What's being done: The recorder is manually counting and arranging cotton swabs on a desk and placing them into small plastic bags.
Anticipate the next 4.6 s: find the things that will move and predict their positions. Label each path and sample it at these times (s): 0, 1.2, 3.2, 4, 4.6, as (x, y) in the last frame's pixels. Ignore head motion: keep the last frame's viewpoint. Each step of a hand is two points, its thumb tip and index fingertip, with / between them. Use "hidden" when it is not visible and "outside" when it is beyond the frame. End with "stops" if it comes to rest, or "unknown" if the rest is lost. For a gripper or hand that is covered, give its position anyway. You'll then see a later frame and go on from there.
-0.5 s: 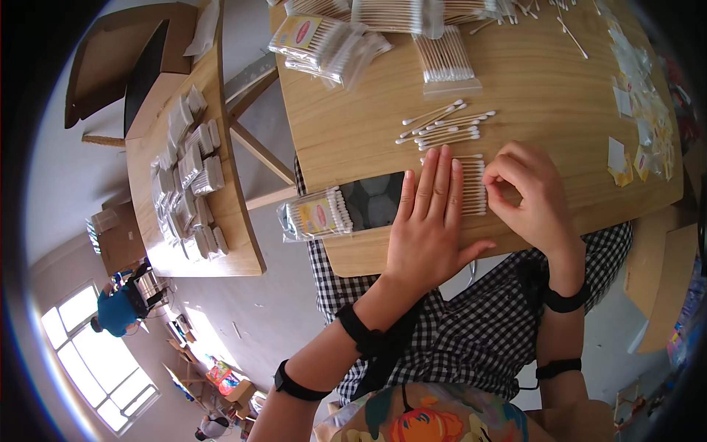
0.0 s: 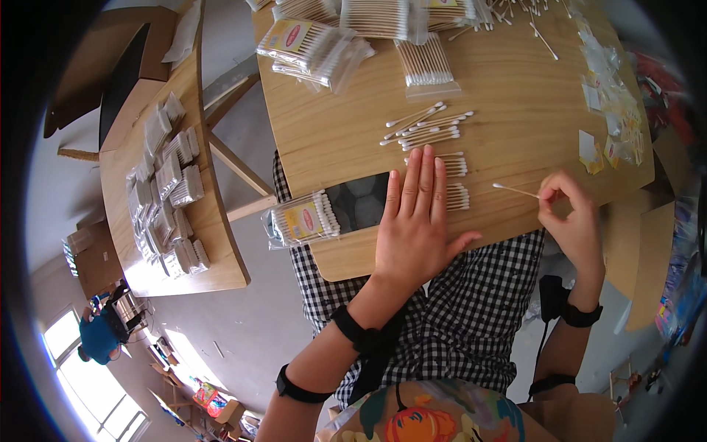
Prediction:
right hand: (545, 204)/(550, 198) (485, 192)/(491, 190) (486, 204)/(476, 194) (486, 203)/(472, 185) (486, 200)/(474, 172)

